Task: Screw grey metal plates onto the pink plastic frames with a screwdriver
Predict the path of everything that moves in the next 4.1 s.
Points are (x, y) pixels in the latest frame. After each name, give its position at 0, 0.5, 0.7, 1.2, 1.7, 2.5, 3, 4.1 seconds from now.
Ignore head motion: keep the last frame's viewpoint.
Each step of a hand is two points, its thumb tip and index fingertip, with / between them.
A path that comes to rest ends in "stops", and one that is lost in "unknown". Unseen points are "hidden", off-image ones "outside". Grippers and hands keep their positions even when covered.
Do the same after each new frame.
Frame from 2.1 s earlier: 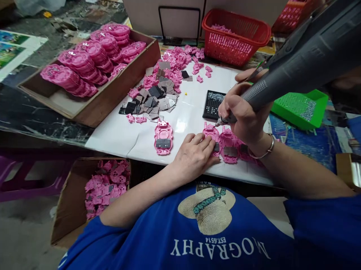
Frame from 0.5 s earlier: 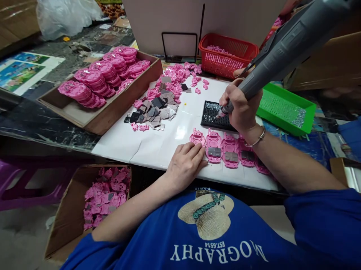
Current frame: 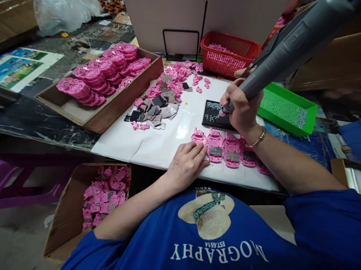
grey electric screwdriver: (285, 56) (270, 68) (258, 73) (251, 76) (293, 44) (299, 50) (272, 63) (273, 75)
pink frame with grey plate: (199, 141) (196, 142) (196, 143) (195, 142) (197, 142) (200, 135) (199, 132) (197, 141)
right hand: (226, 86)/(234, 78) (212, 98)/(222, 81) (201, 108)/(210, 95) (195, 110)/(206, 107) (225, 79)/(238, 70) (231, 82)/(239, 75) (221, 82)/(234, 72) (213, 107)/(223, 93)

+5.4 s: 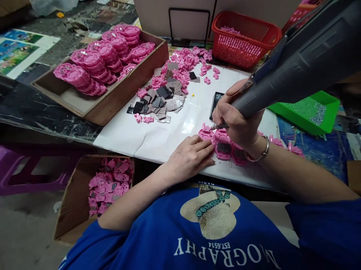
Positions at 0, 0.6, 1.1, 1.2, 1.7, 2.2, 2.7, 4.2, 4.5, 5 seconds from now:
grey electric screwdriver: (293, 69) outside outside stops
pink frame with grey plate: (206, 137) (207, 140) (200, 136) (202, 136) (219, 136) (219, 138) (222, 141) (230, 154) (220, 146) (190, 175)
pink frame with grey plate: (223, 145) (223, 145) (223, 145) (223, 145) (231, 137) (229, 137) (231, 140) hidden hidden hidden
pink frame with grey plate: (261, 151) (261, 151) (261, 151) (261, 151) (261, 151) (255, 148) (262, 155) (253, 166) (232, 176) hidden
pink frame with grey plate: (281, 161) (281, 161) (281, 161) (281, 161) (281, 161) (271, 148) (282, 155) hidden hidden hidden
pink frame with grey plate: hidden (321, 177) (321, 177) (314, 168) (309, 164) (282, 155) (293, 160) (273, 145) (250, 138) (241, 182)
left hand: (216, 162)/(215, 148) (215, 158)/(212, 143) (205, 146)/(200, 120) (208, 145)/(202, 120) (227, 145)/(222, 120) (226, 146)/(216, 114) (234, 151)/(220, 114) (250, 149)/(232, 137) (233, 141)/(218, 132) (197, 173)/(189, 155)
right hand: (216, 105)/(227, 95) (336, 58)/(358, 45) (309, 164)/(348, 149) (288, 164)/(312, 148) (286, 162)/(303, 147) (260, 156)/(270, 137) (266, 162)/(289, 138) (254, 145)/(262, 122) (233, 142)/(246, 119) (225, 181)/(239, 150)

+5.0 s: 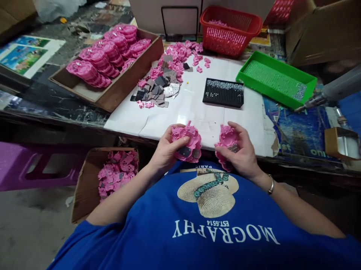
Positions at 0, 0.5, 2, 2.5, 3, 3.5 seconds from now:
pink frame with grey plate: (186, 143) (185, 149) (135, 162) hidden hidden hidden
pink frame with grey plate: hidden hidden hidden hidden (170, 158) (152, 158)
pink frame with grey plate: (227, 144) (195, 142) (138, 160) hidden hidden hidden
left hand: (191, 138)/(185, 128) (188, 148)/(187, 128) (127, 156)/(134, 155) (133, 166)/(134, 166) (164, 158)/(162, 158) (147, 161)/(149, 159)
right hand: (216, 148)/(227, 123) (197, 132)/(191, 118) unknown

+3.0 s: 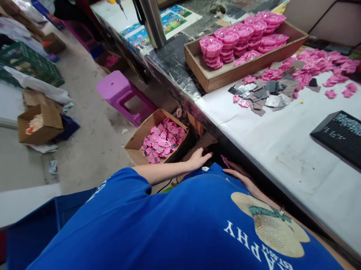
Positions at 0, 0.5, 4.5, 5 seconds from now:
pink frame with grey plate: (227, 161) (209, 149) hidden hidden
stack of pink plastic frames: (212, 52) (212, 52) hidden (304, 148)
left hand: (213, 154)/(209, 153) (205, 149)/(202, 147) unknown
right hand: (229, 179)/(223, 170) (229, 166)/(225, 151) (289, 185)/(267, 178) (297, 175)/(347, 144)

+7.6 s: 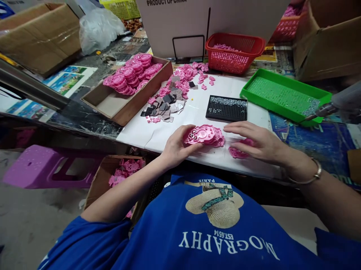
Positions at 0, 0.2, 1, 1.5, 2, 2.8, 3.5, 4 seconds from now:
stack of pink plastic frames: (205, 136) (205, 136) (205, 138) (209, 138) (211, 139) (211, 139) (211, 139) (214, 135)
pink plastic frame: (199, 134) (187, 127) (180, 132) (177, 135) (177, 135) (159, 131) (170, 134) (168, 134)
pink plastic frame: hidden hidden (258, 147) (268, 153) (260, 145) stops
pink plastic frame: hidden hidden hidden hidden (194, 134) (182, 134) stops
pink plastic frame: hidden hidden hidden hidden hidden (256, 133) (285, 150) (289, 152)
left hand: (203, 144)/(198, 128) (192, 137)/(185, 122) (190, 143)/(182, 124) (202, 146)/(200, 129) (195, 142)/(188, 123) (164, 136)/(151, 123) (174, 142)/(162, 127) (172, 142)/(162, 127)
right hand: (232, 146)/(221, 132) (212, 146)/(204, 128) (265, 156)/(255, 131) (277, 155)/(265, 146) (267, 138)/(260, 131) (253, 145)/(261, 127) (272, 153)/(286, 141) (207, 148)/(213, 130)

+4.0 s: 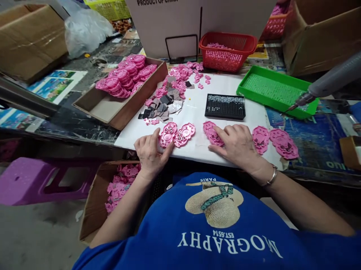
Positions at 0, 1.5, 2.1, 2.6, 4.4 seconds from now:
pink plastic frame: (168, 135) (185, 140) (173, 135) hidden (179, 132)
pink plastic frame: (184, 135) (192, 135) stops
pink plastic frame: (284, 143) (284, 143) (268, 138) (250, 138) (250, 133)
left hand: (172, 144)/(161, 129) (197, 149)/(187, 124) (181, 140)/(173, 121) (198, 144)/(189, 123) (261, 167)/(262, 149)
right hand: (207, 147)/(212, 128) (249, 150)/(250, 131) (262, 148)/(265, 131) (236, 153)/(246, 130) (318, 108)/(324, 106)

